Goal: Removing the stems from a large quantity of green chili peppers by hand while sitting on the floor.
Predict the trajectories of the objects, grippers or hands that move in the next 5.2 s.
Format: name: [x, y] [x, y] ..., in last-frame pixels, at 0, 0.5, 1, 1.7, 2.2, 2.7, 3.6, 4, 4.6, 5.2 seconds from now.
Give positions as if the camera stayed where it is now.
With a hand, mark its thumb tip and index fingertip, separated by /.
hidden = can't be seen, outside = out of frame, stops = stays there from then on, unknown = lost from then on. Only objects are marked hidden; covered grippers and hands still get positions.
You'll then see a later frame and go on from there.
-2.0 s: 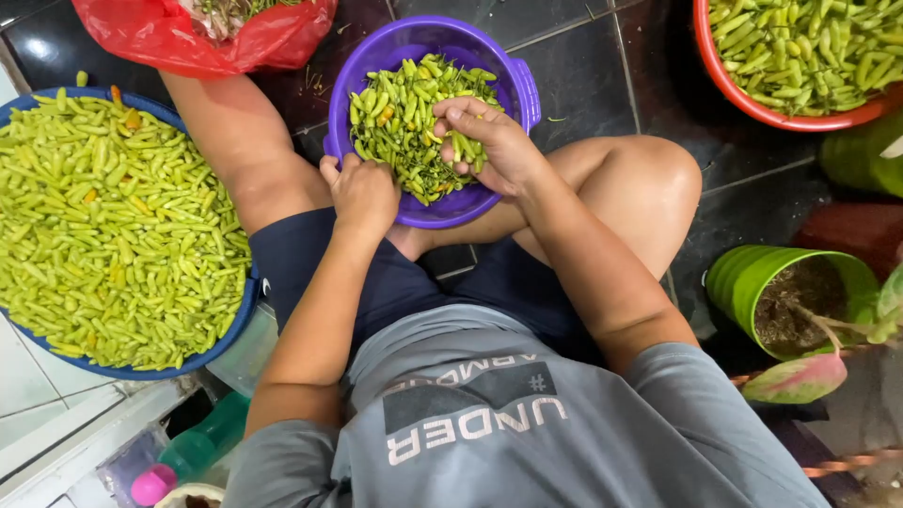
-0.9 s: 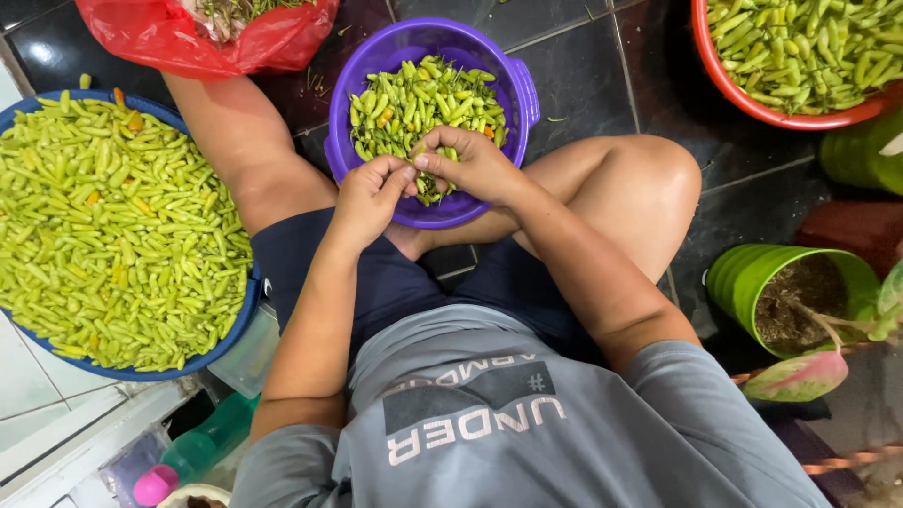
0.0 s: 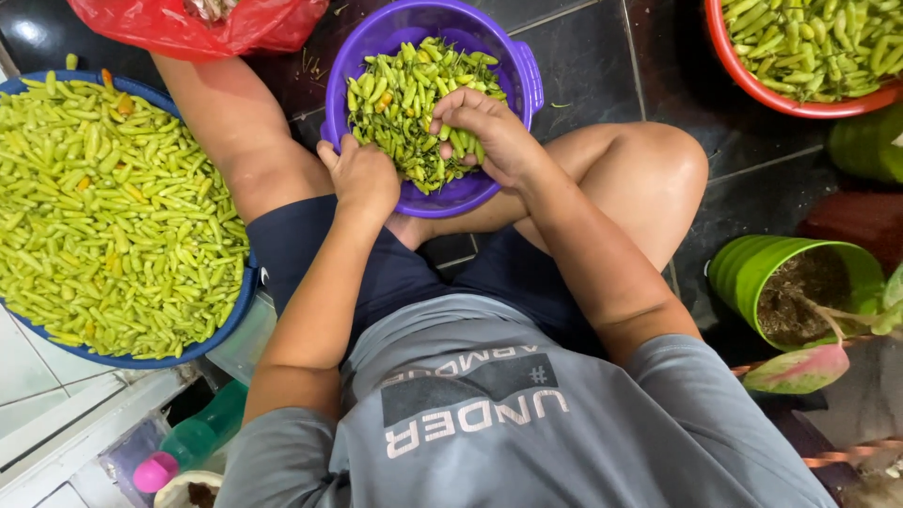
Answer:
handful of green chili peppers: [463, 143] [455, 145] [447, 149] [473, 133] [472, 140] [451, 137] [478, 130] [479, 129] [458, 135] [449, 137]
left hand: [373, 174]/[386, 189] [387, 164]/[386, 165] [406, 155]/[414, 158] [428, 161]/[416, 154] [408, 155]/[409, 147] [409, 134]/[415, 132] [401, 139]/[401, 138] [435, 143]/[422, 148] [395, 123]/[400, 124] [405, 124]/[410, 131]
right hand: [443, 118]/[436, 115] [426, 131]/[419, 111] [418, 141]/[414, 131] [455, 94]/[461, 106] [443, 116]/[450, 108] [417, 131]/[421, 119] [462, 89]/[468, 96] [464, 100]/[459, 92] [439, 128]/[437, 107] [423, 132]/[423, 117]

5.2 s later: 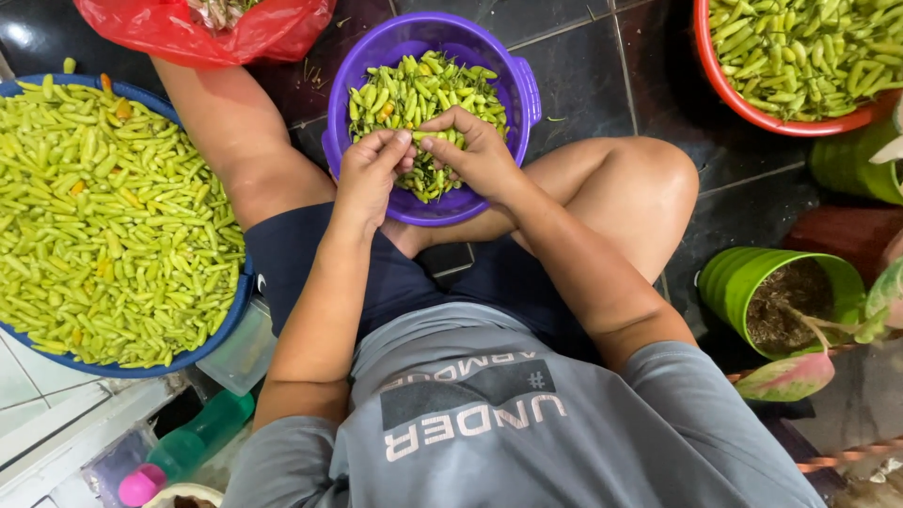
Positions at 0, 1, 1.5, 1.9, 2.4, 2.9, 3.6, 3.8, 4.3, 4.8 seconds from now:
handful of green chili peppers: [449, 147] [486, 134] [458, 148] [459, 156] [494, 138] [496, 128] [462, 161] [461, 165] [459, 159] [453, 151]
orange-yellow chili pepper: hidden hidden [429, 137] [427, 143] [471, 109] hidden hidden hidden hidden hidden
left hand: [406, 134]/[411, 140] [426, 147]/[416, 143] [419, 141]/[425, 136] [415, 137]/[421, 148] [426, 140]/[425, 140] [432, 148]/[429, 149] [431, 152]/[431, 158] [427, 149]/[428, 158] [392, 125]/[399, 133] [424, 143]/[419, 145]
right hand: [424, 142]/[423, 127] [467, 99]/[474, 98] [432, 141]/[430, 129] [434, 145]/[430, 138] [480, 107]/[480, 110] [491, 90]/[484, 100] [436, 135]/[432, 142] [439, 136]/[433, 143] [444, 130]/[433, 134] [426, 159]/[427, 152]

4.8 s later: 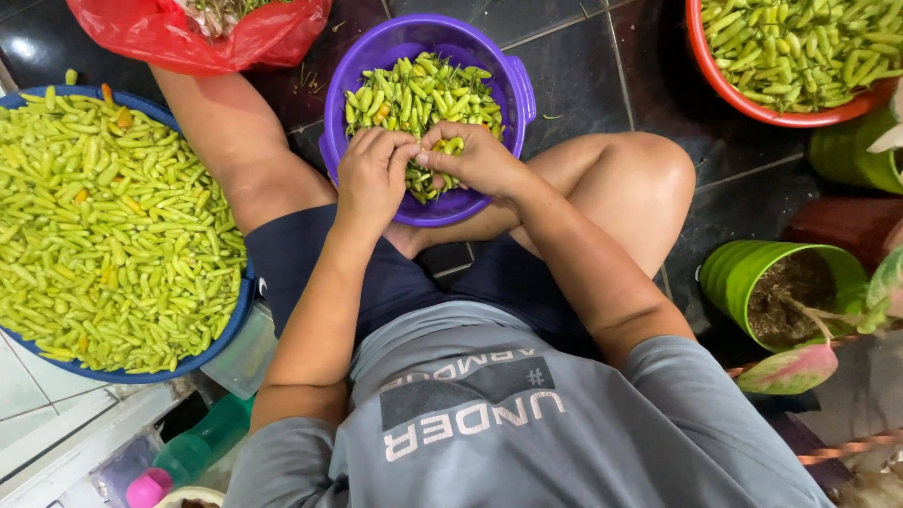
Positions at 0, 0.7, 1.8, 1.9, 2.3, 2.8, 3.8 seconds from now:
handful of green chili peppers: [447, 151] [463, 135] [440, 137] [433, 146] [425, 149] [433, 161] hidden
left hand: [418, 143]/[413, 146] [404, 162]/[412, 146] [424, 113]/[435, 117] [421, 101]/[436, 98] [420, 99]/[434, 93] [413, 129]/[427, 121] [90, 277]/[62, 274]
right hand: [420, 159]/[421, 153] [429, 141]/[427, 134] [443, 107]/[431, 111] [441, 111]/[418, 120] [435, 125]/[427, 102] [520, 96]/[503, 56] [502, 84]/[494, 71]

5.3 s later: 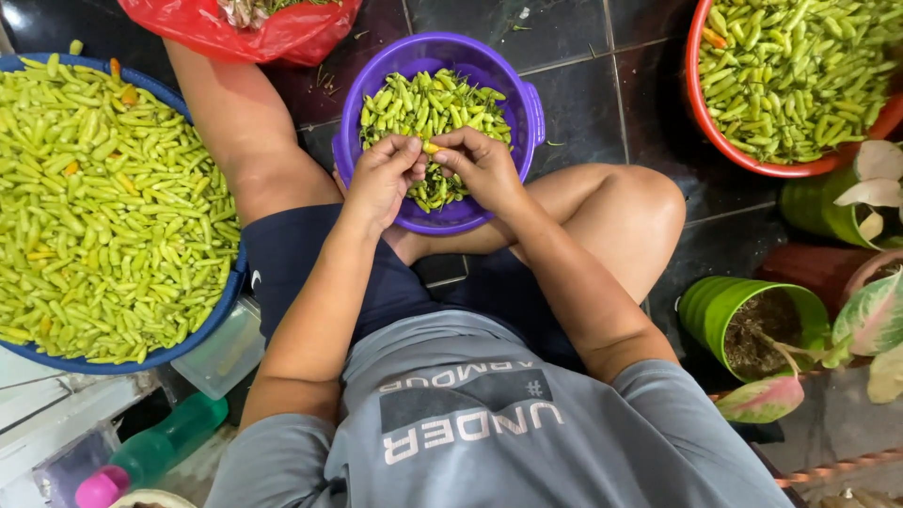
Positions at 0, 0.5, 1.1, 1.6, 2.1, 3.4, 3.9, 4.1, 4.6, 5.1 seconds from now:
handful of green chili peppers: hidden hidden hidden [468, 157] [457, 172] [461, 163] [468, 151] [476, 145] [466, 154] [458, 166]
yellow-green chili pepper: [432, 148] [434, 147] [491, 136] hidden hidden hidden hidden hidden hidden hidden
left hand: [418, 141]/[419, 149] [417, 142]/[418, 150] [425, 193]/[430, 198] [440, 183]/[435, 178] [436, 170]/[437, 170] [430, 173]/[434, 164] [427, 173]/[429, 172] [422, 184]/[424, 178] [428, 176]/[424, 173] [431, 169]/[432, 166]
right hand: [433, 152]/[430, 138] [446, 142]/[439, 135] [498, 100]/[480, 106] [441, 160]/[445, 156] [450, 152]/[442, 153] [435, 164]/[433, 159] [462, 130]/[460, 131] [476, 129]/[476, 127] [440, 160]/[443, 145] [444, 151]/[438, 154]

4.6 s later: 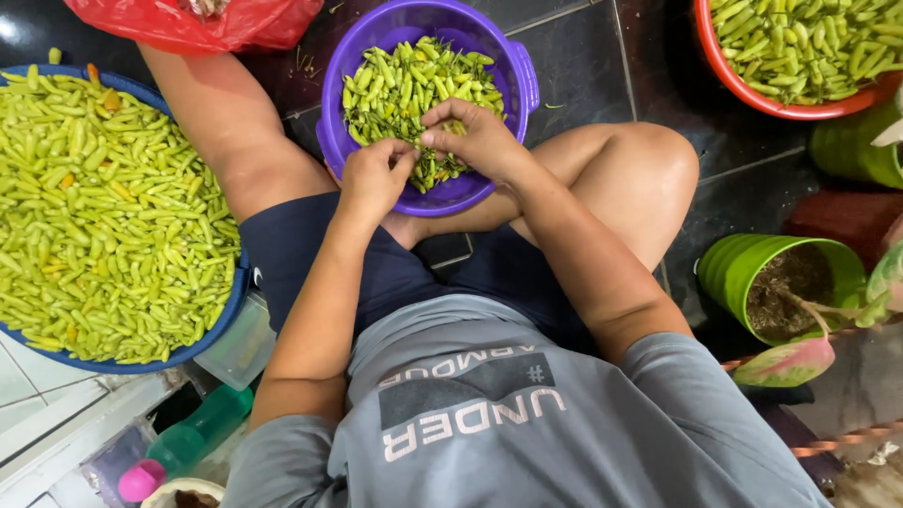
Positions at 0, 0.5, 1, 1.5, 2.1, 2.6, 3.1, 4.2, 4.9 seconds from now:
left hand: [415, 157]/[412, 154] [414, 151]/[416, 147] [423, 172]/[406, 170] [417, 148]/[422, 140] [421, 147]/[424, 157] [425, 145]/[425, 157] [428, 179]/[416, 181] [414, 145]/[413, 146] [409, 160]/[415, 158]
right hand: [424, 139]/[426, 123] [426, 130]/[421, 133] [444, 120]/[437, 104] [430, 121]/[433, 114] [423, 134]/[429, 135] [444, 110]/[444, 118] [450, 98]/[452, 100] [439, 114]/[440, 118] [454, 111]/[455, 104]

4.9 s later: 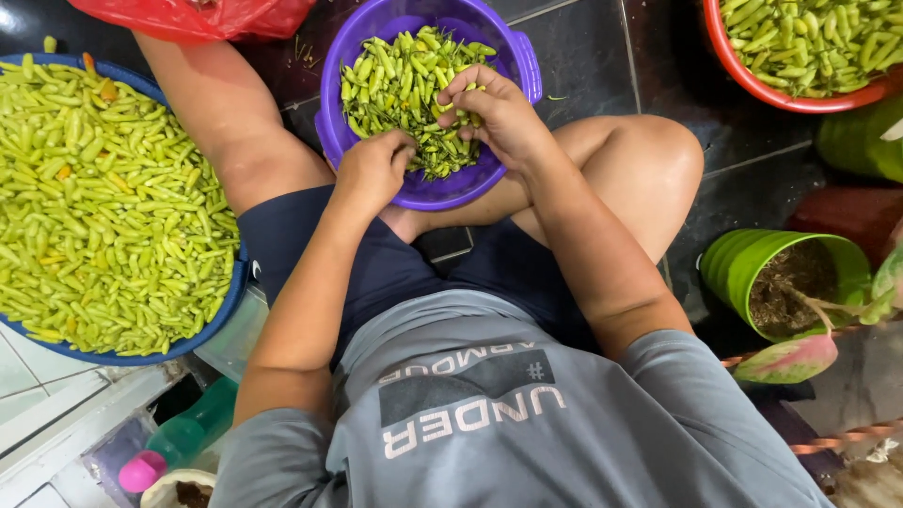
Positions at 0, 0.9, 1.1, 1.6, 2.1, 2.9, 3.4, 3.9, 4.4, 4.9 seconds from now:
handful of green chili peppers: [464, 116] [452, 120] [454, 124] [470, 111] [458, 113] [484, 91] [476, 92] [467, 100] [461, 118] [489, 91]
left hand: [409, 151]/[415, 149] [411, 113]/[412, 119] [411, 114]/[414, 126] [405, 101]/[392, 95] [418, 113]/[421, 129] [427, 111]/[414, 112] [433, 79]/[417, 84] [433, 105]/[427, 102] [425, 106]/[431, 114] [428, 114]/[408, 114]
right hand: [454, 99]/[454, 92] [426, 136]/[429, 123] [427, 143]/[430, 129] [458, 92]/[448, 78] [435, 104]/[432, 101] [482, 60]/[474, 59] [463, 72]/[464, 66] [446, 88]/[447, 84] [451, 94]/[443, 91] [491, 50]/[478, 60]

